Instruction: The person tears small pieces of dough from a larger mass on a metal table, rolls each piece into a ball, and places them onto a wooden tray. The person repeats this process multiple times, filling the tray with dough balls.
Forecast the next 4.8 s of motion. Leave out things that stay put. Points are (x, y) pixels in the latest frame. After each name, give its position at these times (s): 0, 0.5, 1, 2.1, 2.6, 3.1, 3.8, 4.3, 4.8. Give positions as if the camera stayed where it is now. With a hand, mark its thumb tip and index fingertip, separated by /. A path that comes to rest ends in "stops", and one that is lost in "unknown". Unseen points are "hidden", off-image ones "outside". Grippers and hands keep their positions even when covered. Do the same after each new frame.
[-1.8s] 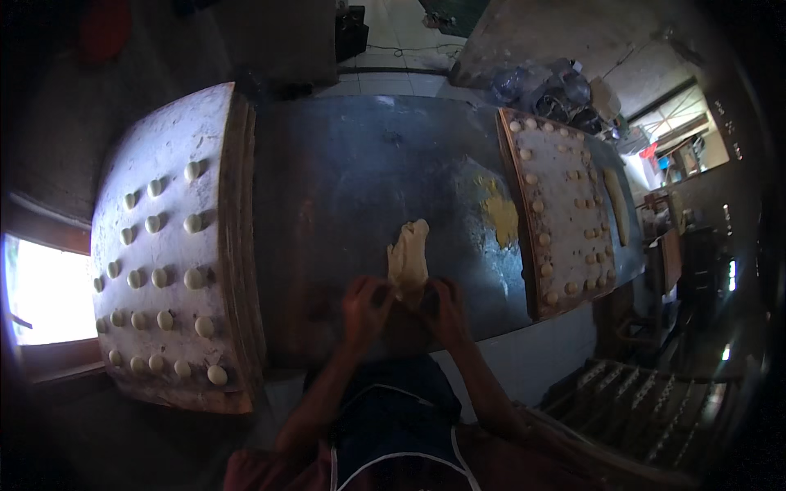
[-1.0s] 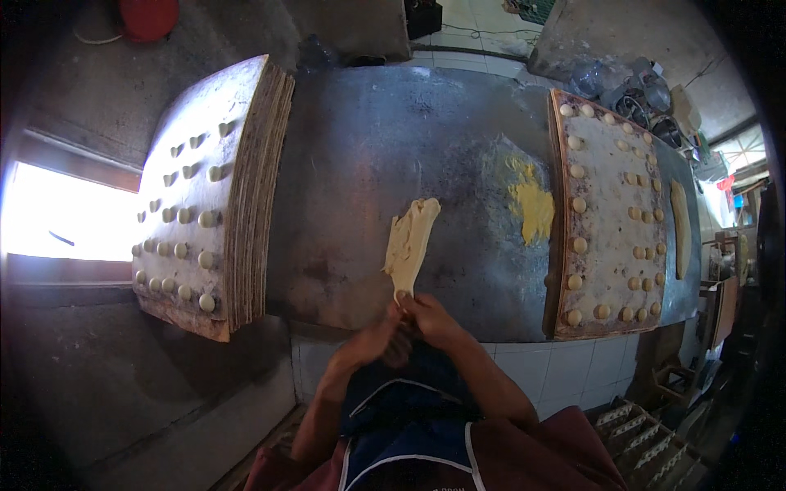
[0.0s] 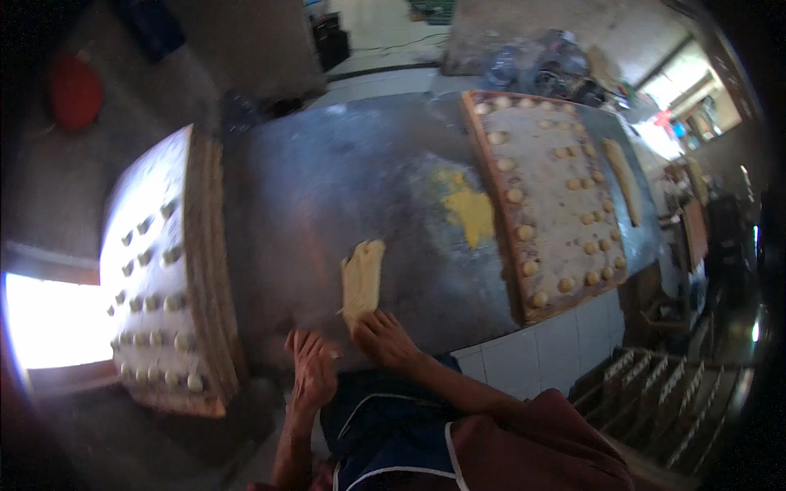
small dough ball: hidden (315, 341) hidden hidden (113, 274) stops
left hand: (334, 365)/(332, 357) (326, 321)/(314, 320) (311, 320)/(302, 320) (226, 356)/(226, 348) (123, 276)/(92, 268) (129, 306)/(108, 293) (377, 332)/(365, 319) (370, 296)/(385, 304) (377, 340)/(379, 334)
right hand: (363, 345)/(360, 333) (393, 333)/(398, 324) (400, 309)/(407, 303) (421, 316)/(420, 306) (119, 251)/(103, 218) (300, 298)/(309, 261) (389, 322)/(386, 332) (395, 345)/(398, 342) (319, 328)/(314, 318)

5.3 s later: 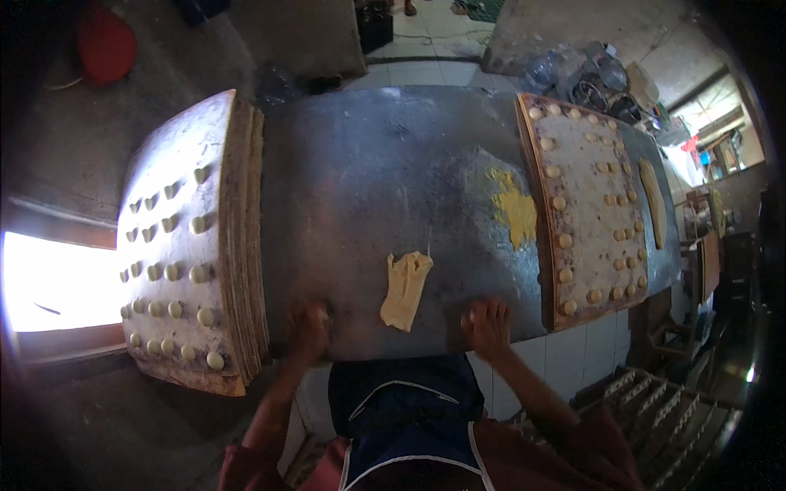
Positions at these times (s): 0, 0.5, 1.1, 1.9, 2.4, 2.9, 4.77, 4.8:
flat dough mass: (405, 290) (405, 290) (405, 290) (405, 290) (405, 290) hidden (407, 217) (407, 217)
small dough ball: (324, 315) hidden hidden (337, 318) (209, 281) (122, 244) stops
small dough ball: (472, 317) hidden hidden hidden (408, 259) (127, 218) stops
left hand: (335, 305)/(329, 296) (348, 283)/(337, 282) (346, 288)/(336, 288) (341, 316)/(332, 304) (165, 321)/(142, 304) (139, 245)/(114, 230) (409, 250)/(418, 257) (409, 251)/(419, 257)
right hand: (454, 305)/(463, 292) (446, 284)/(452, 278) (459, 287)/(467, 283) (455, 311)/(460, 303) (394, 270)/(389, 250) (122, 218)/(105, 185) (414, 317)/(414, 312) (410, 326)/(407, 320)

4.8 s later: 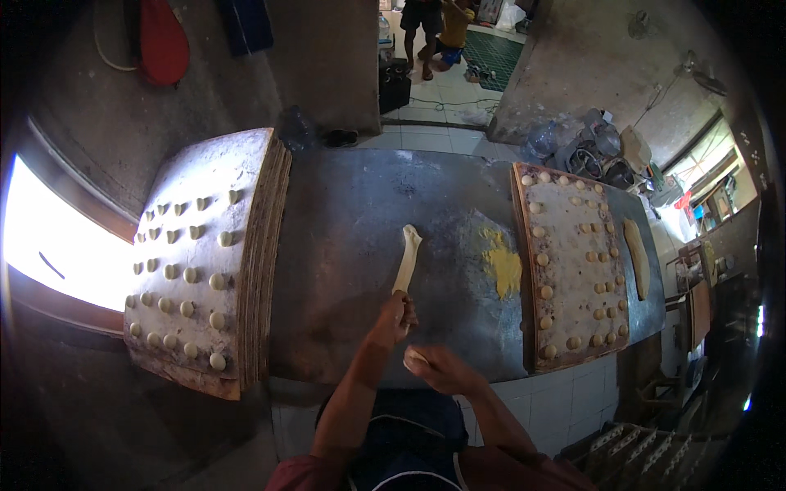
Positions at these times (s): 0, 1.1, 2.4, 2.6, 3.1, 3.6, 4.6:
small dough ball: (411, 356) (350, 343) (330, 340) (305, 306) (234, 185) (242, 164) (242, 164)
small dough ball: hidden hidden hidden hidden (390, 251) (251, 136) (251, 136)
left hand: (406, 292)/(414, 298) (364, 331)/(353, 326) (340, 332)/(333, 330) (339, 342)/(334, 331) (245, 195)/(217, 166) (237, 215)/(212, 192) (422, 276)/(428, 281)
right hand: (403, 351)/(400, 347) (416, 350)/(425, 340) (441, 337)/(448, 333) (439, 348)/(442, 337) (381, 259)/(376, 229) (303, 168)/(325, 134) (431, 302)/(430, 305)

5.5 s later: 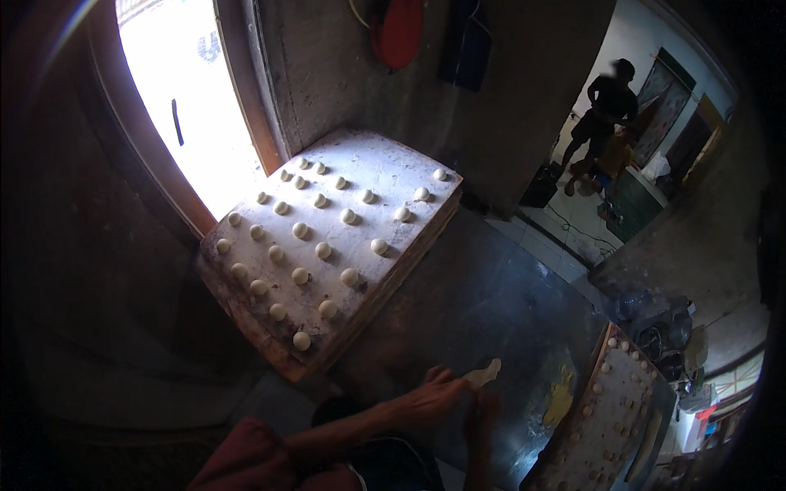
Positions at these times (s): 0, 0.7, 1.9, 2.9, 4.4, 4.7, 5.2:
flat dough mass: (483, 374) (478, 374) (478, 374) hidden (495, 361) stops
small dough ball: hidden hidden hidden (428, 93) (410, 157) stops
left hand: (452, 410)/(463, 399) (433, 376)/(423, 371) (390, 375)/(387, 368) (395, 186)/(384, 137) (486, 349)/(473, 363) (485, 356)/(491, 365) (478, 368)/(478, 362)
right hand: (461, 407)/(472, 396) (476, 420)/(486, 419) (479, 438)/(484, 440) (424, 101)/(458, 70) (484, 370)/(478, 377) (477, 392)/(481, 385) (462, 333)/(466, 320)

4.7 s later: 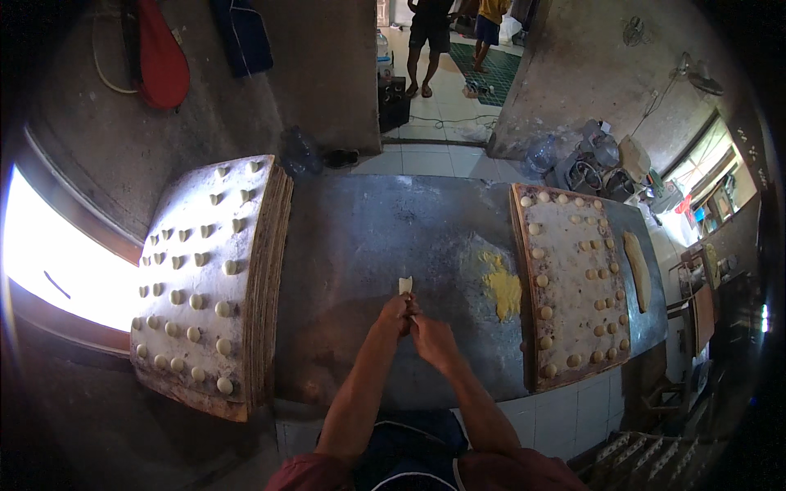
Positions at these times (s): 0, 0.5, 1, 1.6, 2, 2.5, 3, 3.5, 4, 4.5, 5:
small dough ball: hidden (364, 281) (352, 368) (356, 350) (351, 356) (343, 364) (364, 383) hidden hidden hidden (319, 365)
small dough ball: hidden hidden hidden (448, 372) (448, 370) (448, 368) (379, 392) hidden hidden hidden (461, 361)
left hand: (404, 290)/(415, 295) (397, 309)/(396, 302) (351, 363)/(345, 352) (365, 351)/(352, 347) (365, 351)/(355, 350) (352, 365)/(346, 359) (369, 384)/(370, 378) (354, 349)/(345, 346) (345, 354)/(338, 350) (329, 351)/(325, 350) (321, 376)/(319, 357)
right hand: (413, 329)/(414, 319) (357, 288)/(356, 273) (400, 333)/(397, 317) (435, 362)/(443, 357) (438, 354)/(443, 349) (439, 364)/(442, 355) (378, 399)/(378, 391) (408, 364)/(417, 363) (424, 362)/(431, 358) (429, 358)/(436, 350) (442, 362)/(448, 358)

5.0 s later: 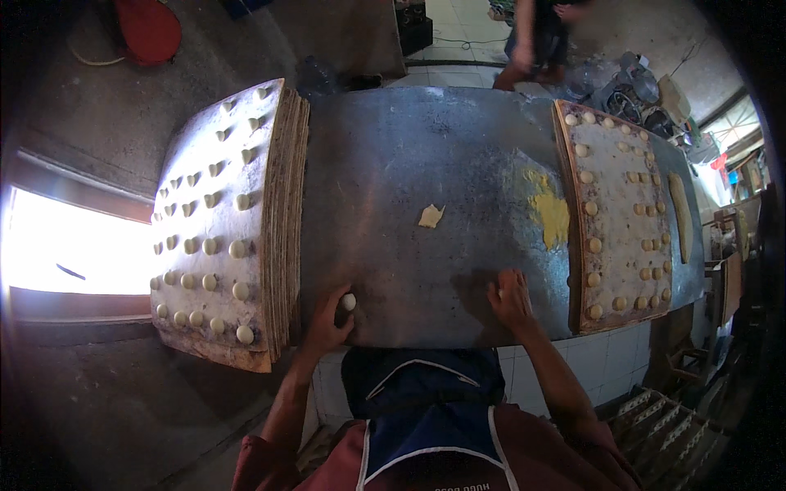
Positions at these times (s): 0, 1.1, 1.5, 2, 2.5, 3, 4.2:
flat dough mass: (431, 216) hidden hidden (458, 310) hidden hidden (589, 225)
small dough ball: (349, 301) (216, 145) (200, 148) (200, 148) hidden hidden hidden
small dough ball: (502, 293) (173, 91) (206, 122) (206, 122) hidden hidden hidden
left hand: (351, 312)/(348, 291) (226, 149)/(196, 131) (149, 268)/(133, 245) (197, 305)/(181, 287) (329, 344)/(316, 318) (397, 327)/(395, 308) (602, 214)/(597, 212)
right hand: (482, 294)/(489, 290) (172, 102)/(173, 67) (383, 137)/(390, 118) (443, 294)/(450, 282) (449, 278)/(452, 269) (448, 294)/(464, 274) (669, 219)/(678, 218)

